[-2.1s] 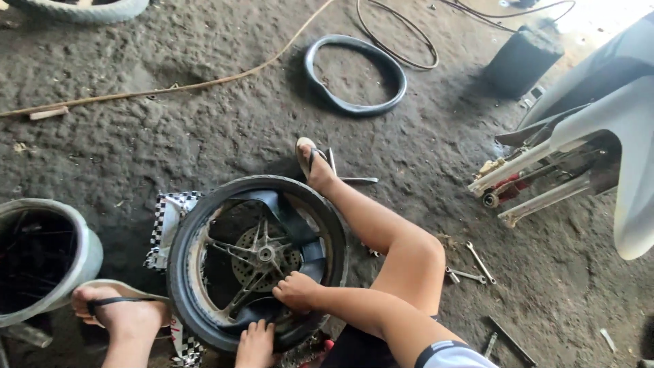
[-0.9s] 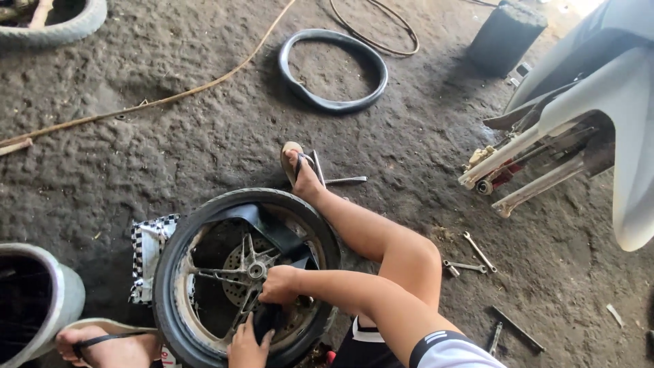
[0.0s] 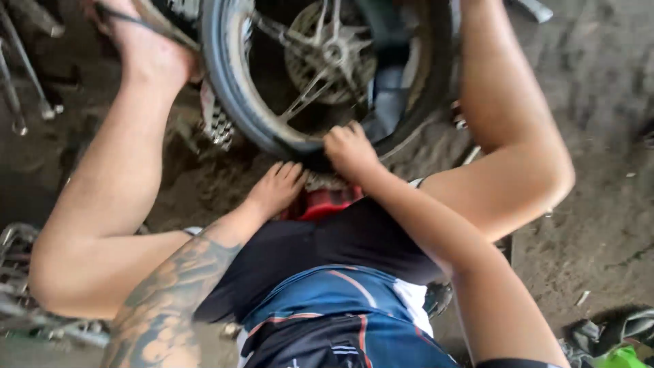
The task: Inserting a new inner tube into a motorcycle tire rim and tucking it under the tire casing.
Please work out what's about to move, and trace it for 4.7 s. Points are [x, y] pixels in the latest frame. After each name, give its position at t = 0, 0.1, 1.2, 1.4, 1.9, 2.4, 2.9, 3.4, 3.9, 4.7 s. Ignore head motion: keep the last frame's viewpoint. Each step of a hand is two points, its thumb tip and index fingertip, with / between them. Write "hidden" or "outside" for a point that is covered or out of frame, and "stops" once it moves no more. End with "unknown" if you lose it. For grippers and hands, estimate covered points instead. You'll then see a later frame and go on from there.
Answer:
motorcycle wheel with tire and brake disc: [331, 53] [333, 46] [332, 56] [331, 59] [334, 57] [334, 43] [330, 37] [330, 38] [332, 32] [335, 45]
flat black rubber inner tube: [388, 87] [389, 82] [389, 98] [390, 91] [401, 96] [403, 85] [393, 81] [396, 78] stops
left hand: [235, 98]/[229, 50] [298, 156]/[296, 140] [303, 158]/[303, 154] [309, 155]/[311, 154] [324, 167]/[326, 161] [324, 178]/[324, 150] [310, 173]/[316, 148] [311, 172]/[315, 150] [314, 174]/[319, 147] [318, 173]/[328, 150]
right hand: [327, 150]/[329, 148] [326, 143]/[328, 140] [336, 145]/[336, 145] [336, 145]/[335, 143] [352, 137]/[349, 133] [357, 125]/[354, 125] [345, 143]/[346, 143] [347, 148]/[348, 149] [343, 143]/[340, 140] [351, 153]/[351, 150]

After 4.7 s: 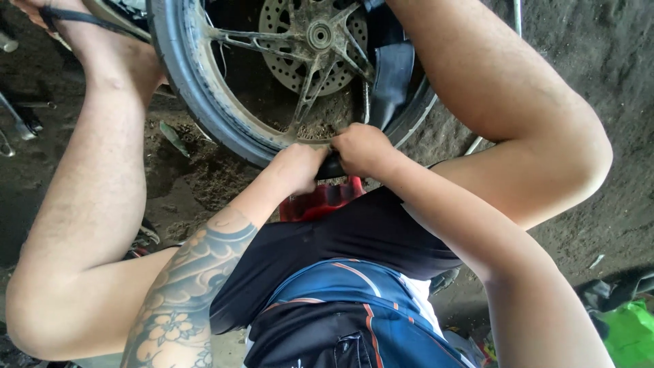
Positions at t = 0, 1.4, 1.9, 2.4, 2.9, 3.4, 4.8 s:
motorcycle wheel with tire and brake disc: [315, 37] [308, 40] [304, 36] [308, 38] [309, 36] [302, 47] [292, 48]
flat black rubber inner tube: [392, 74] [390, 75] [388, 59] [389, 71] [389, 73] [381, 85] [386, 84]
left hand: [308, 184]/[318, 156] [299, 184]/[303, 168] [292, 183]/[300, 159] [298, 161]/[300, 158] [256, 170]/[262, 147] [209, 146]/[226, 133] [275, 177]/[268, 158]
right hand: [343, 159]/[343, 155] [353, 154]/[348, 142] [358, 141]/[361, 132] [318, 178]/[320, 163] [296, 182]/[305, 161] [283, 177]/[283, 140] [344, 157]/[322, 140]

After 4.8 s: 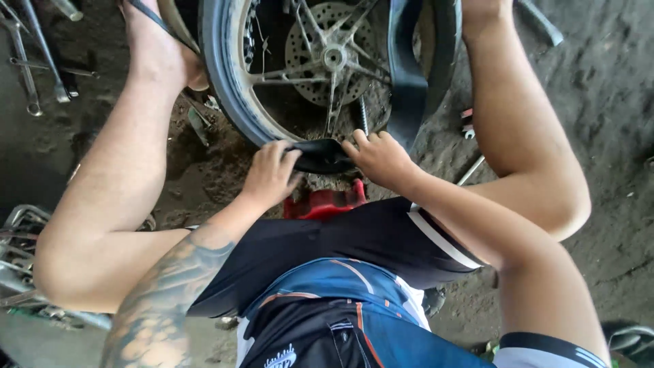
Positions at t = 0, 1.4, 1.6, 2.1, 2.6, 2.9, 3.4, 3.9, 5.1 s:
motorcycle wheel with tire and brake disc: [333, 57] [318, 58] [315, 57] [312, 52] [314, 55] [314, 57] [315, 69] [313, 73] [314, 80]
flat black rubber inner tube: [407, 97] [381, 85] [370, 88] [368, 98] [372, 95] [373, 97] [373, 102] [372, 99] [377, 103]
left hand: [296, 168]/[294, 148] [302, 150]/[301, 151] [283, 148]/[281, 149] [277, 168]/[280, 146] [285, 170]/[283, 152] [285, 179]/[286, 155] [284, 164]/[285, 160] [264, 172]/[272, 157] [265, 184]/[274, 164]
right hand: [361, 158]/[345, 138] [333, 151]/[324, 126] [317, 153]/[309, 138] [300, 153]/[296, 143] [306, 157]/[298, 159] [303, 159]/[295, 154] [294, 188]/[302, 169] [296, 189]/[301, 167] [285, 185]/[287, 177]

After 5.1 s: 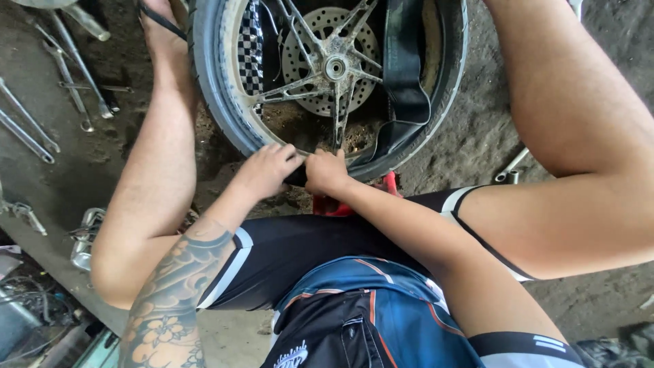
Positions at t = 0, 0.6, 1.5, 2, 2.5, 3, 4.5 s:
motorcycle wheel with tire and brake disc: [333, 68] [328, 68] [312, 53] [318, 55] [319, 53] [321, 55] [309, 78]
flat black rubber inner tube: [406, 87] [399, 74] [394, 72] [410, 88] [412, 91] [412, 109] [413, 118]
left hand: [290, 184]/[297, 163] [270, 172]/[283, 162] [287, 177]/[280, 134] [297, 153]/[289, 140] [289, 157]/[286, 143] [255, 138]/[257, 132] [234, 132]/[242, 115]
right hand: [310, 184]/[312, 174] [364, 170]/[362, 143] [357, 128]/[363, 121] [365, 144]/[374, 126] [367, 149]/[364, 127] [294, 145]/[300, 134] [295, 142]/[301, 149]

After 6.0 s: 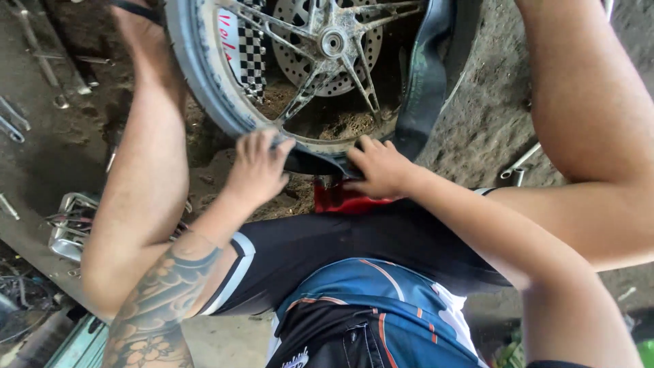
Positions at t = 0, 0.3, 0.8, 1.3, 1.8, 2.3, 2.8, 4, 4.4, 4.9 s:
motorcycle wheel with tire and brake disc: [330, 43] [330, 45] [325, 56] [312, 47] [315, 48] [314, 49] [320, 48] [322, 55] [322, 54] [327, 67]
flat black rubber inner tube: [421, 100] [423, 99] [425, 97] [413, 89] [410, 98] [410, 92] [423, 99] [419, 90] [419, 89] [419, 98]
left hand: [280, 169]/[292, 139] [307, 184]/[308, 178] [324, 167]/[325, 171] [305, 170]/[306, 166] [295, 175]/[302, 156] [296, 174]/[304, 162] [301, 181]/[310, 170] [311, 197]/[309, 170] [303, 191]/[304, 178] [306, 179]/[313, 173]
right hand: [352, 183]/[348, 158] [331, 169]/[333, 150] [327, 163]/[328, 135] [325, 151]/[318, 146] [326, 157]/[319, 147] [312, 147]/[308, 131] [321, 167]/[320, 162] [333, 166]/[327, 171] [332, 168]/[322, 170] [332, 180]/[334, 175]

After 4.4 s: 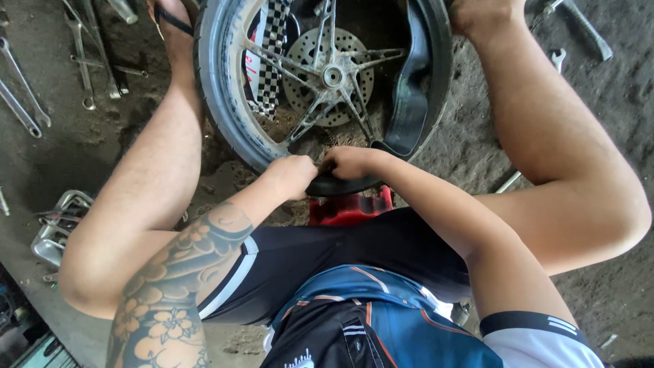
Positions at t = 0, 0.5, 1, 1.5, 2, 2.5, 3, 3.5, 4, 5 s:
motorcycle wheel with tire and brake disc: [330, 77] [332, 91] [329, 88] [333, 79] [335, 83] [326, 89] [319, 100] [331, 66] [327, 69] [326, 72]
flat black rubber inner tube: [409, 110] [409, 123] [411, 105] [410, 106] [406, 130] [398, 128] [398, 132] [398, 135] [397, 113] [395, 117]
left hand: [302, 194]/[305, 183] [306, 185]/[312, 181] [304, 184]/[308, 180] [291, 168]/[292, 168] [290, 186]/[295, 170] [294, 158]/[254, 151] [278, 174]/[253, 158] [267, 132]/[231, 93] [301, 180]/[301, 171] [303, 159]/[299, 145]
right hand: [331, 173]/[321, 177] [329, 190]/[331, 188] [362, 161]/[364, 155] [346, 172]/[353, 156] [345, 187]/[352, 162] [341, 179]/[336, 162] [345, 177]/[333, 163] [378, 176]/[374, 148] [334, 163]/[330, 132] [316, 154]/[325, 147]

